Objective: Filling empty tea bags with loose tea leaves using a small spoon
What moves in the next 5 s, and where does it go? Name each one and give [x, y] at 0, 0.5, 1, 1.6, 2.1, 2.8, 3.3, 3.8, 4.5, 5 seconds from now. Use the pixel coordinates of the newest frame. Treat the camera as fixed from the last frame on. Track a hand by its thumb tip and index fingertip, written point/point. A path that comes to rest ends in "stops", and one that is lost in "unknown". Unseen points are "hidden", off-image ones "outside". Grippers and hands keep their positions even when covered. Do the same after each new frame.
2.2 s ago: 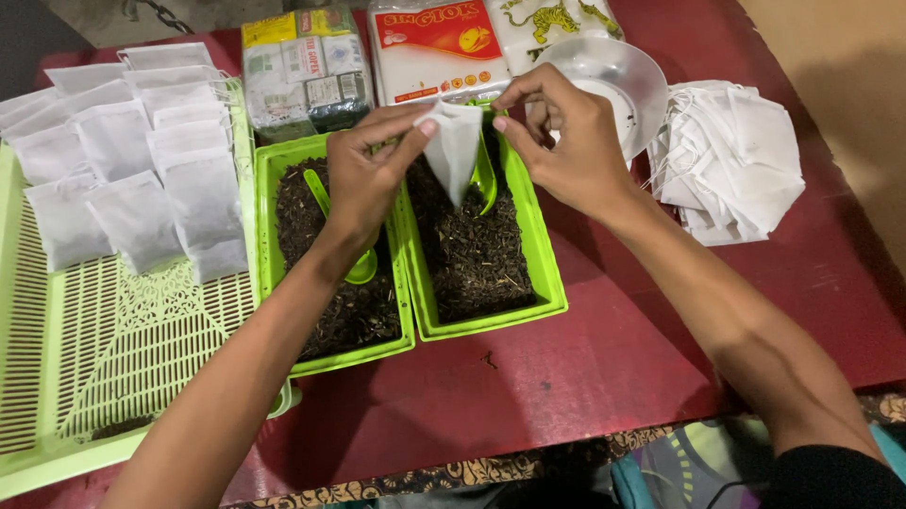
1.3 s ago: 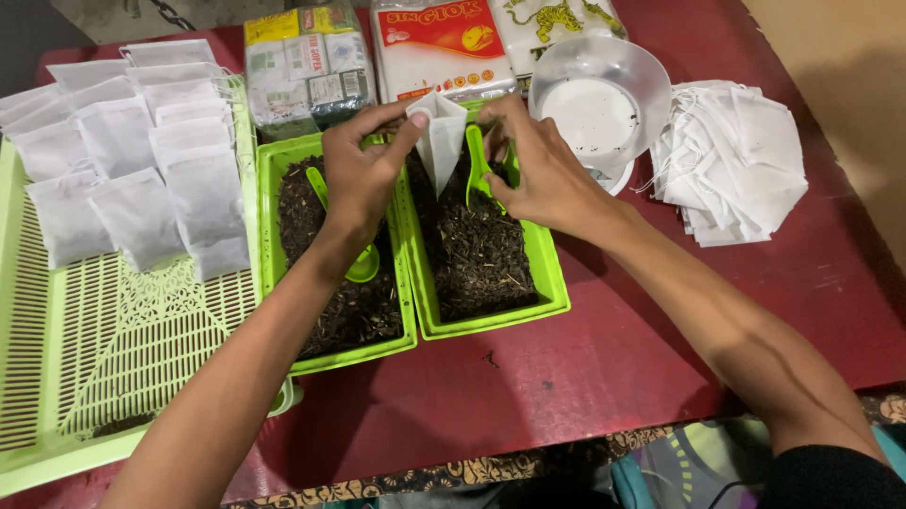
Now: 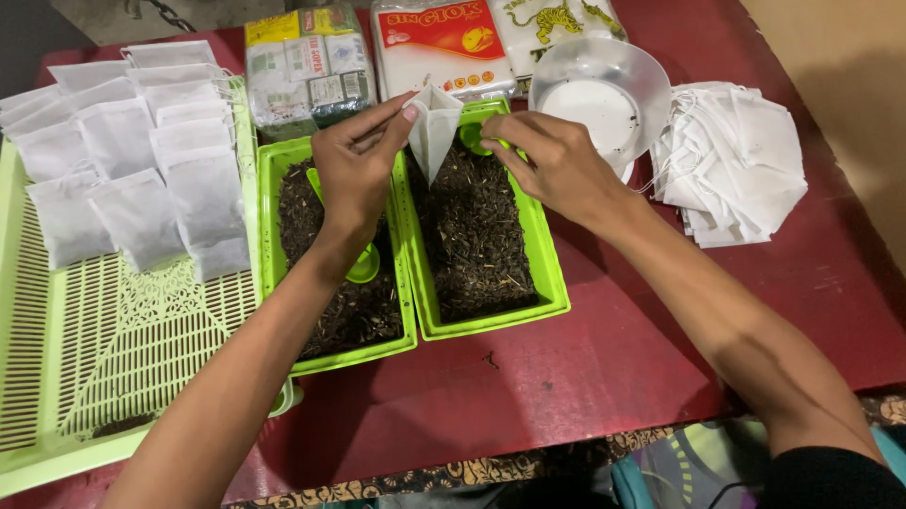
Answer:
white drawstring tea bag: [433, 130] [432, 129] [432, 130] [431, 131] [441, 135] [451, 153] [448, 152] [420, 137] stops
green plastic spoon: [484, 139] [494, 136] [500, 131] [500, 130] [531, 83] [519, 91] [511, 96] [510, 144] [502, 144] [501, 137]
left hand: [416, 114]/[405, 89] [414, 114]/[402, 97] [409, 109]/[403, 96] [407, 110]/[403, 96] [422, 120]/[416, 102] [430, 121]/[433, 107] [425, 119]/[430, 106] [395, 103]/[396, 96] [399, 105]/[399, 100] [400, 112]/[401, 99]
right hand: [487, 150]/[481, 139] [490, 140]/[492, 122] [498, 128]/[512, 117] [500, 123]/[511, 113] [538, 66]/[557, 61] [517, 100]/[542, 93] [507, 115]/[519, 107] [499, 137]/[511, 128] [494, 139]/[503, 126] [497, 130]/[511, 119]

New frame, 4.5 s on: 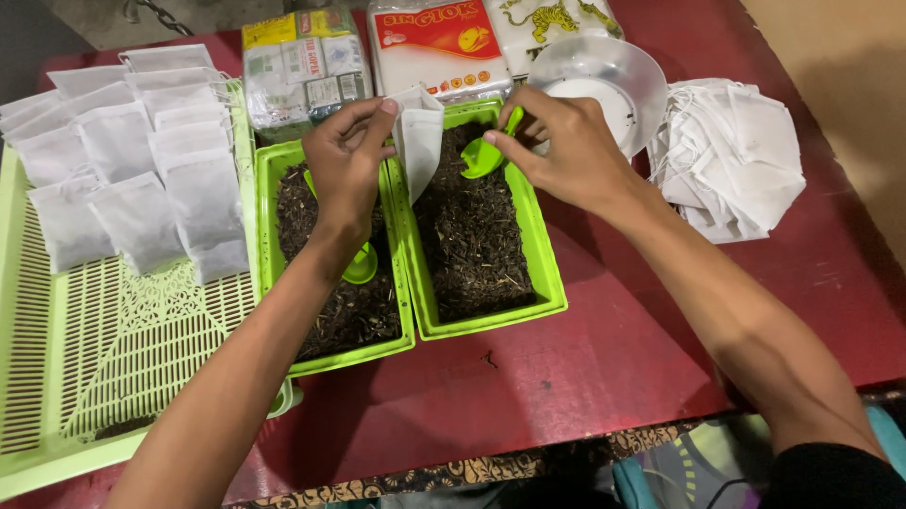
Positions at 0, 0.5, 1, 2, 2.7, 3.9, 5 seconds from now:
white drawstring tea bag: [418, 139] [415, 142] [430, 142] [423, 140] [424, 140] [447, 155] [435, 154]
green plastic spoon: [495, 144] [494, 137] [524, 90] [511, 115] [491, 171] [533, 77] [486, 185]
left hand: [393, 106]/[394, 101] [395, 112]/[396, 100] [412, 116]/[408, 98] [396, 107]/[394, 94] [398, 109]/[399, 101] [425, 130]/[425, 118] [418, 130]/[431, 126]
right hand: [489, 138]/[498, 125] [492, 130]/[506, 119] [528, 72]/[548, 63] [506, 113]/[519, 87] [477, 167]/[474, 137] [540, 52]/[563, 43] [484, 163]/[467, 126]

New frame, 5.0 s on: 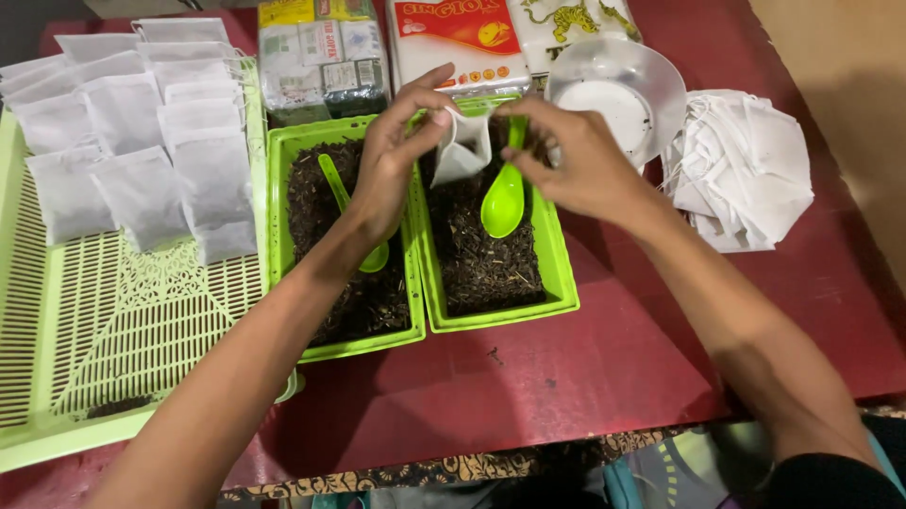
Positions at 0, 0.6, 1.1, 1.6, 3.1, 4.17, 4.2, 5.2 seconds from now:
white drawstring tea bag: [462, 144] [493, 99] [465, 126] [459, 115] [480, 111] [487, 169] [485, 172] [476, 123]
green plastic spoon: [508, 180] [493, 194] stops
left hand: [448, 118]/[459, 115] [486, 166]/[492, 130] [481, 173]/[475, 129] [473, 163]/[470, 154] [477, 172]/[481, 145] [471, 174]/[478, 138] [469, 173]/[476, 137] [473, 164]/[474, 150]
right hand: [506, 157]/[491, 119] [507, 134]/[507, 129] [489, 157]/[470, 127] [490, 170]/[476, 152] [492, 155]/[481, 150] [499, 168]/[485, 128] [498, 169]/[486, 129] [489, 161]/[486, 139]

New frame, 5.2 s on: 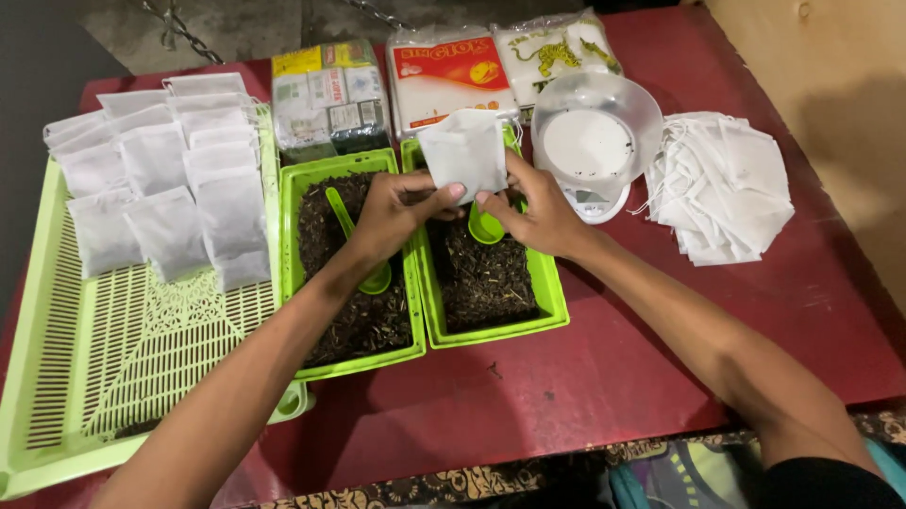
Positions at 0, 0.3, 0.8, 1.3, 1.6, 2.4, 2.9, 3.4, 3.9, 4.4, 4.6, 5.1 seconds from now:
white drawstring tea bag: [464, 156] [464, 162] [483, 184] [483, 188] [469, 182] [463, 175] [459, 183] [465, 173] [476, 160] [467, 157] [464, 162] [462, 195]
left hand: [463, 193]/[465, 180] [464, 188]/[462, 172] [464, 200]/[461, 167] [468, 208]/[464, 172] [465, 199]/[461, 170] [466, 189]/[461, 177] [461, 201]/[454, 164] [470, 194]/[461, 188] [472, 197]/[464, 173] [474, 203]/[467, 173] [474, 198]/[469, 173] [454, 197]/[456, 176]
right hand: [478, 189]/[474, 170] [476, 198]/[478, 178] [478, 197]/[475, 183] [482, 202]/[471, 184] [477, 207]/[473, 182] [487, 188]/[482, 166] [479, 203]/[482, 170] [476, 197]/[469, 170] [476, 197]/[476, 186] [476, 208]/[472, 164] [479, 200]/[472, 162] [473, 193]/[459, 173]

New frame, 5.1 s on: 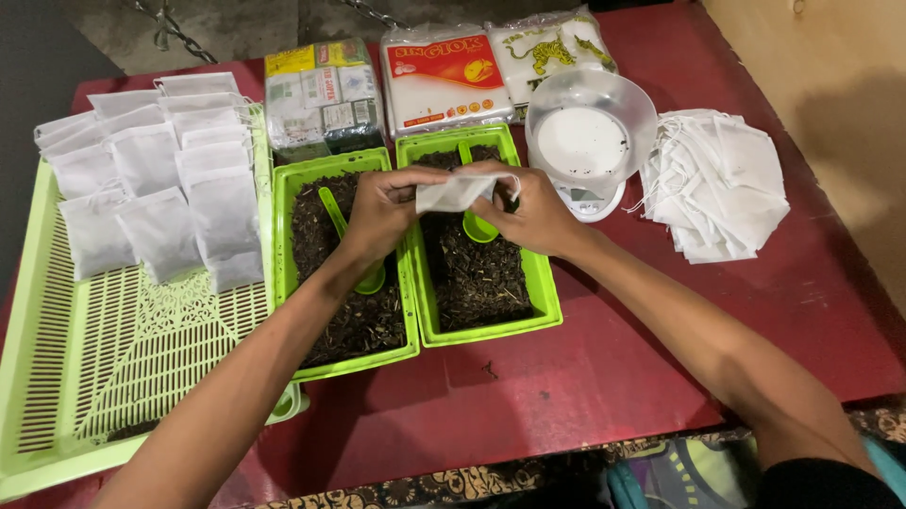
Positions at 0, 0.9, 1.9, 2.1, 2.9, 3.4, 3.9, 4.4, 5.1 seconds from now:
white drawstring tea bag: [456, 194] [458, 161] [601, 100] [602, 101] [599, 123] [600, 126] [587, 125] [588, 119] [587, 129]
left hand: [448, 196]/[449, 175] [454, 189]/[447, 179] [554, 123]/[577, 102] [579, 133]/[576, 128] [591, 143]/[575, 136] [580, 144]/[568, 146] [569, 149]/[559, 148] [566, 139]/[556, 141] [565, 128]/[565, 107]
right hand: [467, 192]/[453, 171] [481, 180]/[473, 167] [628, 111]/[634, 117] [629, 99]/[674, 113] [631, 109]/[633, 115] [634, 104]/[633, 108] [616, 101]/[611, 80] [632, 81]/[617, 62] [601, 170]/[605, 139]

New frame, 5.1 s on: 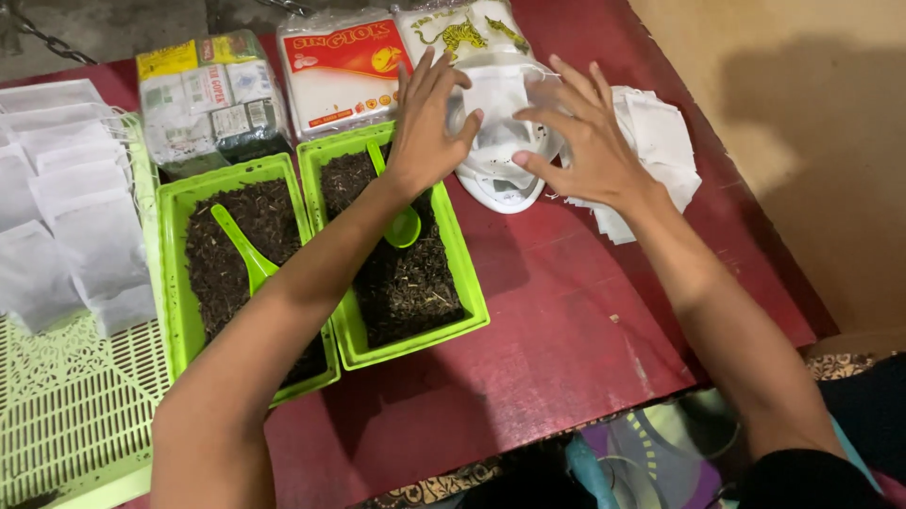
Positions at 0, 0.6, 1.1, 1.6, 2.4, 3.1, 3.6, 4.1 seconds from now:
left hand: [477, 115]/[474, 92] [492, 126]/[494, 104] [485, 128]/[479, 83] [486, 128]/[474, 74] [489, 125]/[473, 77] [495, 138]/[478, 80] [493, 132]/[496, 128] [492, 132]/[493, 121]
right hand: [513, 157]/[515, 124] [549, 191]/[524, 135] [522, 196]/[552, 85] [520, 200]/[552, 89] [506, 226]/[560, 89] [516, 226]/[558, 87] [524, 205]/[558, 83] [542, 200]/[553, 126]

